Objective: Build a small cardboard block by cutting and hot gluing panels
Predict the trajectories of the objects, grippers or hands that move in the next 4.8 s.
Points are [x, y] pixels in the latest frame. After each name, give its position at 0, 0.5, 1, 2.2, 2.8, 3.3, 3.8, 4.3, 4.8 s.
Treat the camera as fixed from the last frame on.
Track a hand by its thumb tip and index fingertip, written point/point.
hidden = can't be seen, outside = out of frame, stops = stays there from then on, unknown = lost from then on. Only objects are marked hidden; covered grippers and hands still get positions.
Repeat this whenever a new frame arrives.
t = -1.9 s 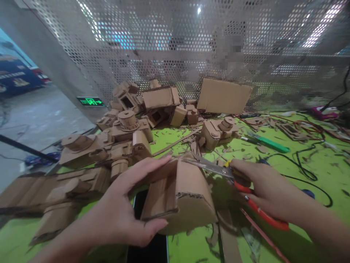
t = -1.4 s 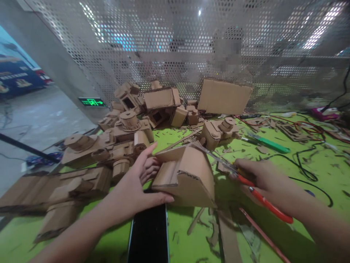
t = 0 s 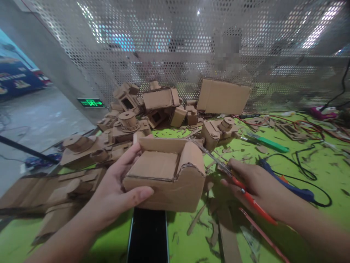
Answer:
cardboard block assembly: [167, 175] [168, 179] [157, 174] [183, 179] [185, 184] [168, 158] [175, 166] [182, 174] [184, 179]
left hand: [151, 183]/[145, 143] [146, 183]/[142, 145] [134, 166]/[142, 140] [161, 204]/[162, 155] [159, 210]/[167, 157] [142, 176]/[144, 152] [145, 184]/[153, 155] [153, 198]/[154, 154] [160, 194]/[155, 153]
right hand: [223, 181]/[234, 184] [230, 187]/[238, 188] [225, 179]/[241, 182] [218, 185]/[221, 186] [227, 186]/[235, 191] [217, 186]/[224, 185] [220, 185]/[232, 190] [220, 182]/[233, 191] [221, 182]/[239, 189]

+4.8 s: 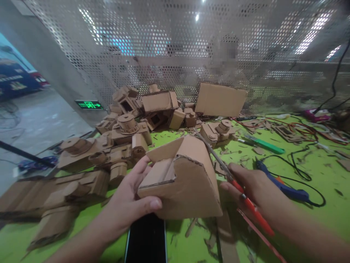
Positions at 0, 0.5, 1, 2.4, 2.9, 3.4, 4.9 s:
cardboard block assembly: [182, 180] [177, 176] [183, 192] [190, 198] [207, 240] [207, 244] [161, 152]
red and yellow handled scissors: [230, 177] [229, 175] [231, 165] [232, 164] [219, 180] [230, 197] [224, 177]
left hand: [159, 196]/[153, 155] [158, 190]/[149, 150] [170, 212]/[164, 159] [148, 180]/[175, 167] [170, 259]/[184, 187] outside/[196, 198] [148, 163]/[146, 145]
right hand: [219, 183]/[236, 190] [219, 182]/[236, 188] [218, 182]/[233, 188] [219, 178]/[222, 188] [218, 221]/[209, 194] outside/[214, 216] [219, 206]/[218, 185]

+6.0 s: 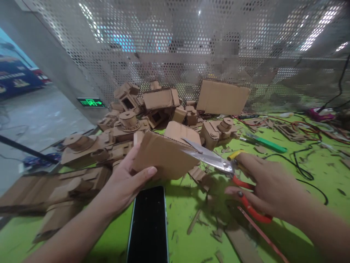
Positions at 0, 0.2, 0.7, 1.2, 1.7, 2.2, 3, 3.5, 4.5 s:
cardboard block assembly: [168, 152] [169, 153] [172, 156] [172, 157] [175, 160] [179, 160] [182, 165] [186, 169] [174, 166]
red and yellow handled scissors: [228, 167] [229, 169] [229, 169] [229, 168] [234, 172] [233, 174] [231, 178] [230, 182] [228, 166]
left hand: [157, 167]/[150, 142] [158, 167]/[149, 141] [161, 172]/[152, 144] [162, 171]/[155, 144] [163, 176]/[157, 144] [171, 181]/[158, 147] [174, 182]/[162, 149] [173, 188]/[165, 151] [166, 181]/[152, 153]
right hand: [224, 190]/[237, 173] [225, 189]/[238, 173] [222, 189]/[236, 174] [223, 184]/[236, 174] [229, 181]/[244, 180] [232, 178]/[244, 180] [235, 179]/[244, 183] [230, 185]/[242, 189] [217, 176]/[232, 187]

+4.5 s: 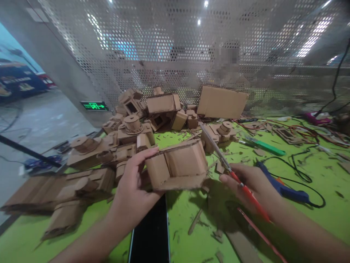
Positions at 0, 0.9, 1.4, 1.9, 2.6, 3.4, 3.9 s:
cardboard block assembly: [176, 167] [188, 174] [172, 161] [156, 148] [161, 149] [157, 145] [162, 152]
red and yellow handled scissors: [227, 167] [231, 163] [226, 185] [221, 206] [221, 212] [212, 208] [216, 213]
left hand: [169, 181]/[155, 154] [173, 178]/[169, 152] unknown
right hand: [216, 177]/[231, 187] [211, 181]/[227, 190] unknown

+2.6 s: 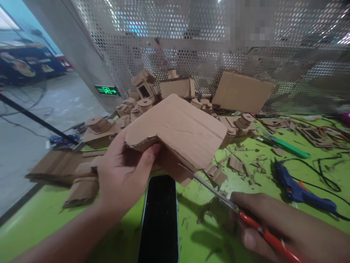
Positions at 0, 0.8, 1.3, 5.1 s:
cardboard block assembly: [177, 135] [174, 130] [180, 138] [204, 155]
red and yellow handled scissors: [234, 208] [225, 202] [228, 208] [255, 192]
left hand: [159, 145]/[156, 127] [154, 140]/[151, 128] [158, 147]/[158, 129] [180, 168]/[185, 143]
right hand: [241, 239]/[234, 219] [220, 218]/[233, 232] [227, 236]/[218, 205] [253, 212]/[280, 212]

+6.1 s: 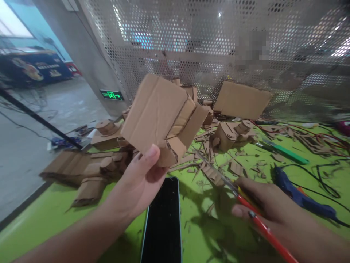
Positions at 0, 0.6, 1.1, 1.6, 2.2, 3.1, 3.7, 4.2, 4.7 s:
cardboard block assembly: [163, 119] [173, 132] [170, 131] [170, 130] [173, 134] [170, 131] stops
left hand: [169, 144]/[162, 126] [183, 169]/[180, 144] [186, 169]/[179, 142] [184, 172]/[176, 144] [185, 177]/[179, 148] [180, 177]/[177, 146] [184, 169]/[178, 143] [184, 170]/[176, 144] [179, 172]/[177, 143]
right hand: [224, 206]/[238, 208] [221, 205]/[233, 208] [223, 206]/[235, 210] [220, 206]/[237, 214] [220, 205]/[233, 207] [220, 205]/[231, 212] [219, 208]/[236, 218] [220, 206]/[232, 211] [218, 202]/[230, 212]

